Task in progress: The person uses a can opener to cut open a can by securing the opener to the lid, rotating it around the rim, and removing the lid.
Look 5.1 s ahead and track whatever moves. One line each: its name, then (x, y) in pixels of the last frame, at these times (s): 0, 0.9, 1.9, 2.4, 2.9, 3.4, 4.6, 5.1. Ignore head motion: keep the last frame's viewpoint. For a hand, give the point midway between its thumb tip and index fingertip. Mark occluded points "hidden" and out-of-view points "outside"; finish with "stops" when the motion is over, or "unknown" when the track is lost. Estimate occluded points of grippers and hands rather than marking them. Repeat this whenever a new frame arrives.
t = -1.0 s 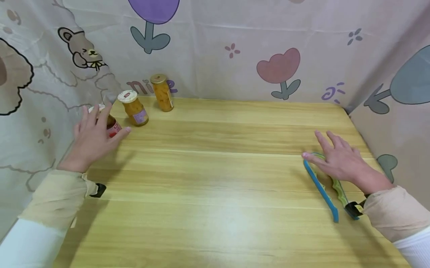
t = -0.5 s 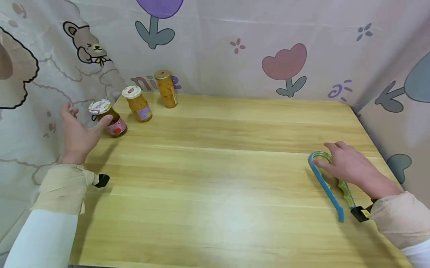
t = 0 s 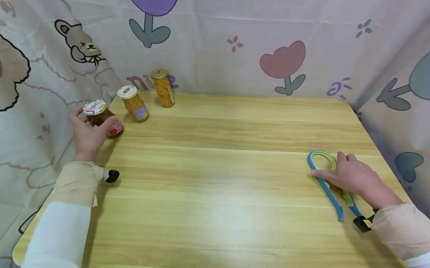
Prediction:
dark fruit jar with pink label: (107, 121) (107, 120) (111, 123) (121, 126) (138, 129) (151, 128) (189, 127) (210, 130)
white patterned jar lid: (95, 107) (96, 108) (99, 110) (110, 114) (129, 117) (144, 115) (186, 114) (209, 118)
blue and green jar opener: (332, 181) (332, 181) (331, 169) (331, 170) (333, 169) (338, 163) (324, 149) (324, 144)
left hand: (89, 112) (94, 106) (104, 111) (114, 113) (134, 117) (149, 117) (189, 118) (212, 123)
right hand: (327, 166) (327, 175) (328, 167) (328, 167) (330, 169) (333, 161) (315, 146) (314, 142)

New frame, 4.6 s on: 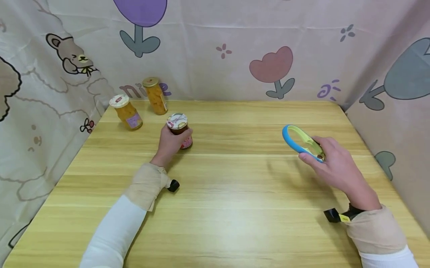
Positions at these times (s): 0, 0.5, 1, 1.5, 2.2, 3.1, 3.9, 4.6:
dark fruit jar with pink label: (181, 133) (201, 135) (225, 139) (243, 139) (267, 143) (285, 148) stops
white patterned jar lid: (177, 121) (200, 124) (225, 127) (245, 127) (271, 132) (292, 136) stops
left hand: (181, 124) (204, 128) (229, 130) (250, 134) (276, 138) (293, 145) stops
right hand: (304, 147) (303, 143) (306, 142) (312, 140) (306, 146) (305, 149) stops

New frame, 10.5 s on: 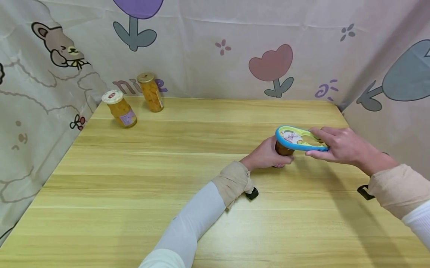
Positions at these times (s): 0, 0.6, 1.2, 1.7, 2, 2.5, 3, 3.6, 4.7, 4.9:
white patterned jar lid: (291, 136) (292, 134) hidden hidden hidden (309, 139) (311, 148) (309, 165) (285, 183) (283, 182)
blue and green jar opener: (313, 141) (313, 142) (313, 142) (317, 141) (320, 141) (325, 152) (328, 162) (330, 179) (310, 193) (309, 193)
right hand: (307, 145) (307, 144) (309, 143) (314, 142) (320, 150) (322, 152) (326, 161) (328, 180) (304, 194) (303, 194)

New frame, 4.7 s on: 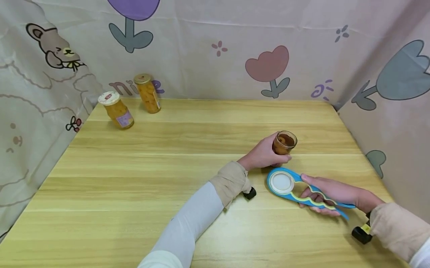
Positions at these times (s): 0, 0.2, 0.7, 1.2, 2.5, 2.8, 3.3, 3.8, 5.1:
left hand: (288, 151) (289, 151) (289, 150) (289, 150) (290, 149) (291, 149) (285, 142) (213, 102) (111, 97)
right hand: (301, 194) (300, 194) (299, 193) (300, 193) (306, 201) (307, 199) (307, 187) (303, 186) (302, 184)

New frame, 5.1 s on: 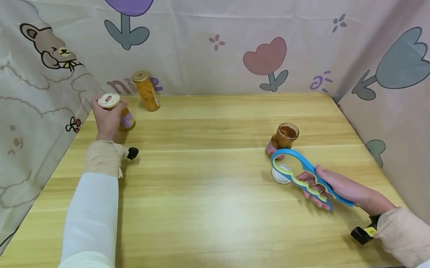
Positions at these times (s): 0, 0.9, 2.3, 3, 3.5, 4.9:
orange fruit jar with white lid and purple label: (118, 112) (121, 113) (138, 116) (155, 119) (165, 121) (209, 131)
left hand: (109, 95) (119, 103) (137, 107) (155, 110) (166, 113) (213, 125)
right hand: (304, 175) (299, 177) (298, 181) (299, 182) (299, 184) (303, 174)

